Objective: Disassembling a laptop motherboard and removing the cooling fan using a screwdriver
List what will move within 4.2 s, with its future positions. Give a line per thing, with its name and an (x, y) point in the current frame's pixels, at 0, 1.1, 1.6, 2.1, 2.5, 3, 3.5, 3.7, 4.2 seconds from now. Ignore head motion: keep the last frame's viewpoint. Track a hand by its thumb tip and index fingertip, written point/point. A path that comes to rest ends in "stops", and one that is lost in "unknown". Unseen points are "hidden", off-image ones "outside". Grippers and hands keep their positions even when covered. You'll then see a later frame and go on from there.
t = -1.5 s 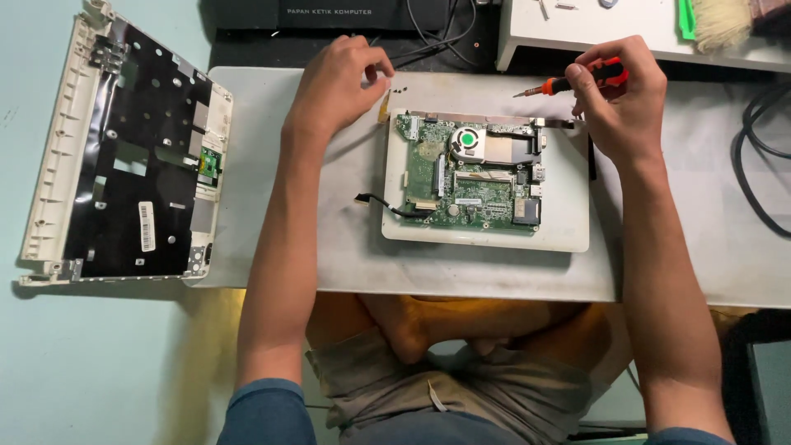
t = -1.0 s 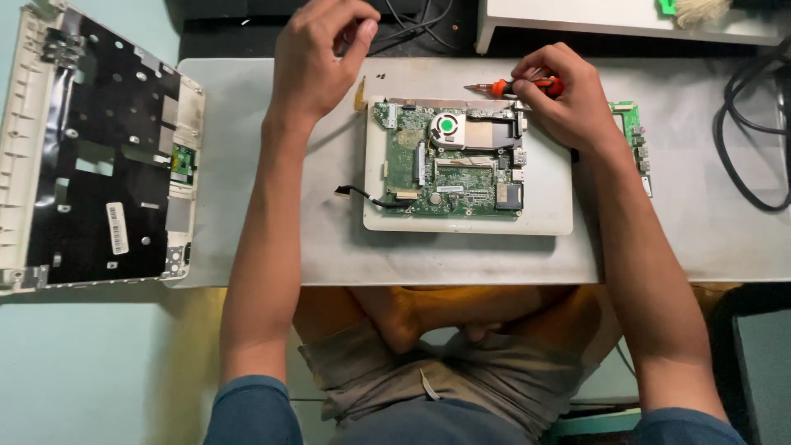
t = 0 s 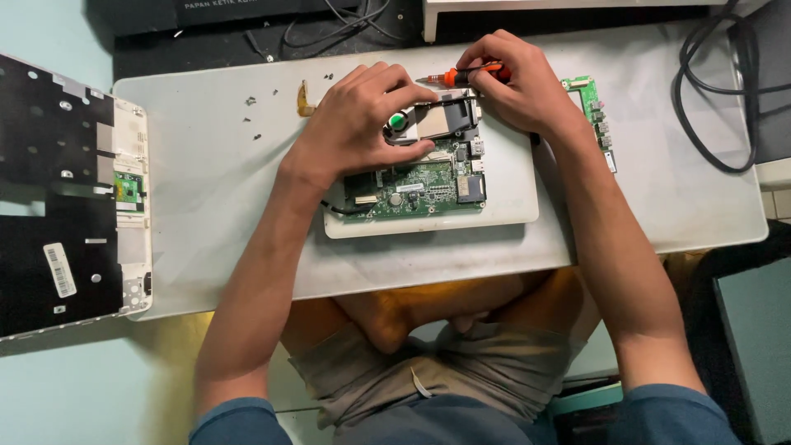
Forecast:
cooling fan with heatsink plate: (429, 120) (401, 85) (391, 91) (387, 80) (390, 86) (393, 87) stops
black curved tweezers: (518, 110) (518, 110) (518, 110) (518, 110) (518, 110) (519, 111) (511, 53) (418, 134) (401, 156)
left hand: (431, 141)/(433, 102) (416, 121)/(392, 73) (409, 116)/(381, 88) (403, 92)/(362, 95) (404, 84)/(364, 96) (405, 87)/(368, 96) (403, 87)/(367, 96) stops
right hand: (482, 74)/(463, 70) (469, 62)/(469, 72) (537, 38)/(526, 39) (532, 88)/(540, 92) (537, 96)/(541, 110) (551, 93)/(544, 103) (533, 60)/(533, 59) (438, 127)/(431, 121) (429, 147)/(422, 146)

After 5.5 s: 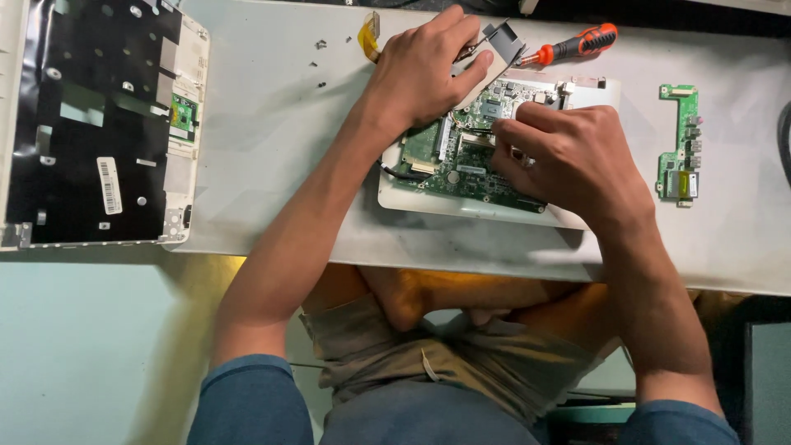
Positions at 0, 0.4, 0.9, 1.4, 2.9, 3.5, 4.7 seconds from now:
cooling fan with heatsink plate: (487, 62) (489, 61) (490, 62) (491, 60) (494, 58) (496, 58) (497, 22)
black curved tweezers: (499, 133) (501, 134) (499, 139) (499, 138) (496, 142) (495, 139) (598, 49)
left hand: (490, 54)/(462, 53) (489, 55)/(461, 52) (489, 55)/(463, 52) (490, 55)/(465, 52) (493, 53)/(469, 49) (493, 54)/(472, 49) outside/(456, 34)
right hand: (501, 128)/(512, 145) (506, 132)/(499, 132) (504, 130)/(505, 145) (507, 136)/(498, 141) (498, 139)/(503, 151) (497, 141)/(510, 154) (611, 57)/(594, 42)

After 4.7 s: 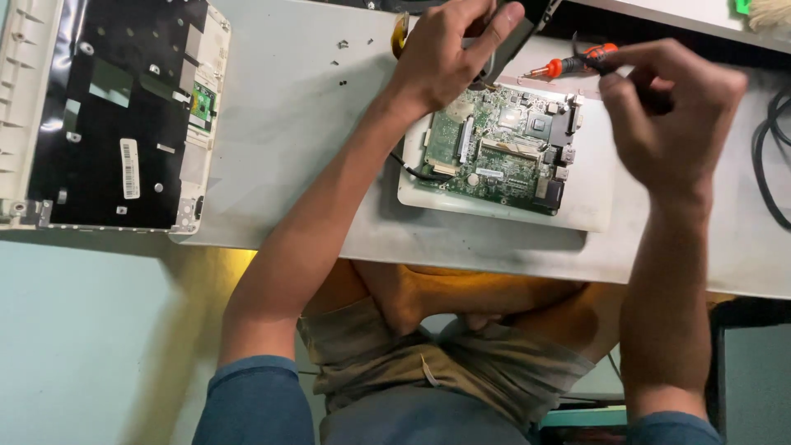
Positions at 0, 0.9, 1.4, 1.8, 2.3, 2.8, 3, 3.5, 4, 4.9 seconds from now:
cooling fan with heatsink plate: (513, 35) (518, 52) (571, 23) (594, 14) (587, 28) (585, 26) (582, 35) (585, 45) (584, 62) (602, 28)
black curved tweezers: (603, 64) hidden hidden hidden hidden (633, 37) (638, 44) hidden hidden (657, 49)
left hand: (515, 14)/(473, 43) (528, 13)/(490, 59) (533, 7)/(525, 23) (547, 51)/(544, 4) (537, 52)/(545, 9) (542, 49)/(546, 2) (537, 49)/(544, 25) (535, 52)/(552, 29) (537, 55)/(550, 43) (543, 45)/(549, 26)
right hand: (614, 73)/(598, 59) (525, 75)/(550, 57) (555, 45)/(581, 25) (593, 22)/(614, 25) (596, 19)/(591, 8) (578, 32)/(605, 44) (572, 43)/(574, 34) (554, 60)/(567, 38) (551, 71)/(568, 47) (577, 31)/(595, 44)

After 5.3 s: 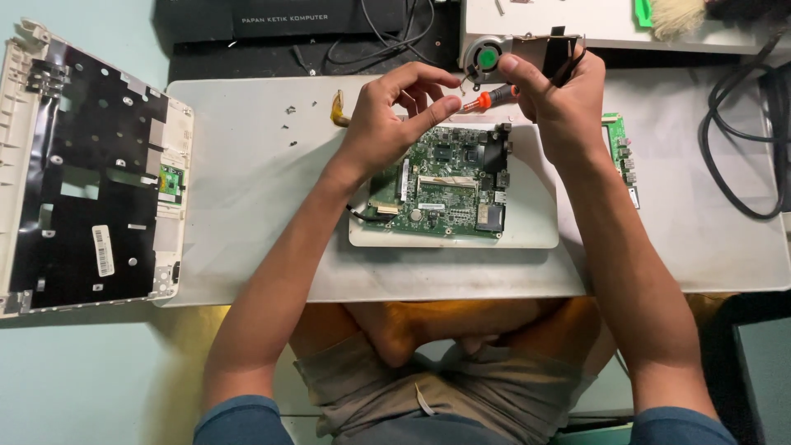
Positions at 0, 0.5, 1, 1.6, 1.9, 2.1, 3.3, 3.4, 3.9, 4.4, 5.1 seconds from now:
cooling fan with heatsink plate: (519, 57) (511, 63) (503, 72) stops
left hand: (457, 103)/(458, 89) (456, 107)/(448, 108) (437, 101)/(424, 104) (450, 99)/(451, 102) (454, 106)/(445, 110) (447, 102)/(454, 106) (445, 98)/(439, 103) (447, 103)/(438, 105) (447, 99)/(439, 101) (450, 96)/(437, 101) (441, 88)/(430, 97)
right hand: (501, 57)/(538, 94) (492, 66)/(537, 100) (481, 75)/(494, 73) (481, 76)/(498, 78) (481, 81)/(493, 73) (489, 75)/(516, 91) (486, 73)/(503, 78) (484, 76)/(499, 74) stops

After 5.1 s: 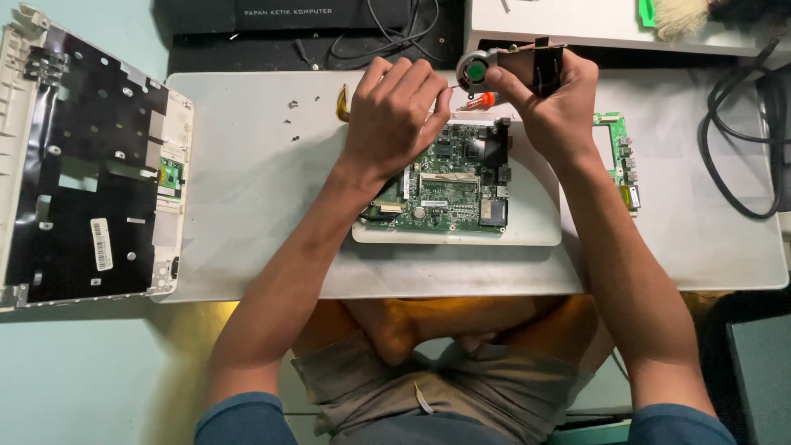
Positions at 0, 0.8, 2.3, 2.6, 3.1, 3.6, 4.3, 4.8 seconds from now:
left hand: (447, 84)/(436, 93) (436, 89)/(441, 82) (455, 96)/(456, 90) (453, 92)/(454, 91) (456, 98)/(452, 96) (455, 105)/(450, 105) (456, 101)/(445, 105) (457, 106)/(442, 108)

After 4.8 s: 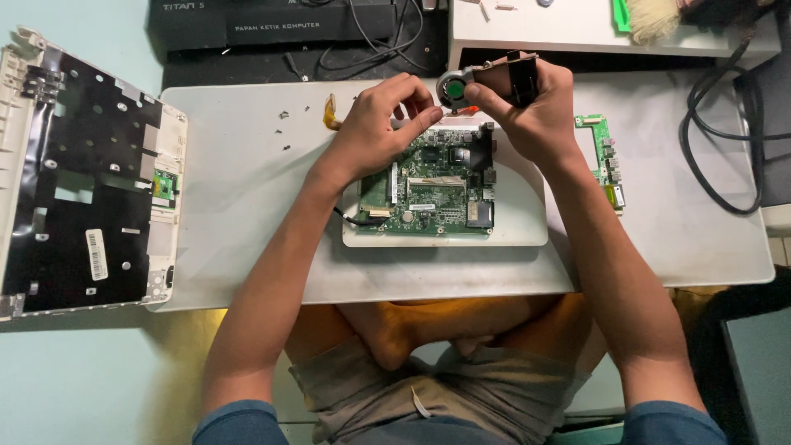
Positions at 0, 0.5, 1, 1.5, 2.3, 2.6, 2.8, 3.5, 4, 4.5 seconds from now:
left hand: (441, 113)/(426, 115) (439, 110)/(420, 111) (437, 110)/(417, 106) (435, 107)/(426, 105) (423, 109)/(420, 109) (421, 108)/(418, 110) (424, 106)/(419, 109) (423, 107)/(414, 111) (430, 104)/(412, 115) (453, 127)/(437, 77)

